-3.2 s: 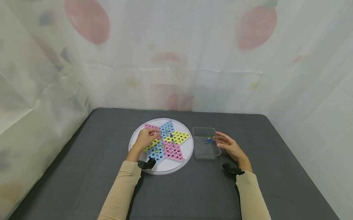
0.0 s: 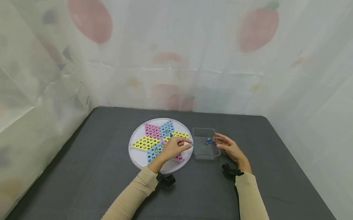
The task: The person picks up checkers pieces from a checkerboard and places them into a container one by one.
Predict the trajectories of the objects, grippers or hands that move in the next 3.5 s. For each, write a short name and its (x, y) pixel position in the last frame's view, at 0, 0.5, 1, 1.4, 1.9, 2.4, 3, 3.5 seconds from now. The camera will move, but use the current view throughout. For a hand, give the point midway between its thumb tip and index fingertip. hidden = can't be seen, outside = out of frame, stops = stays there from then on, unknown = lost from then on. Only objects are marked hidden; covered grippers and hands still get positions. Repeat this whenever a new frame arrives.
light blue glass marble: (192, 144) (196, 147) (198, 148) (198, 150) (204, 149) (211, 148) stops
left hand: (188, 146) (193, 148) (195, 149) (195, 151) (195, 151) (189, 149) (174, 144) (164, 144)

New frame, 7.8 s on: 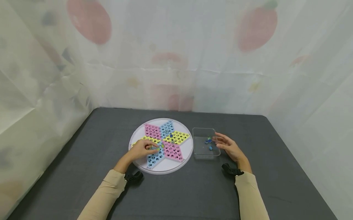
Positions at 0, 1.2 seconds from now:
yellow-green glass marble: (158, 149) (173, 146)
left hand: (154, 151) (170, 148)

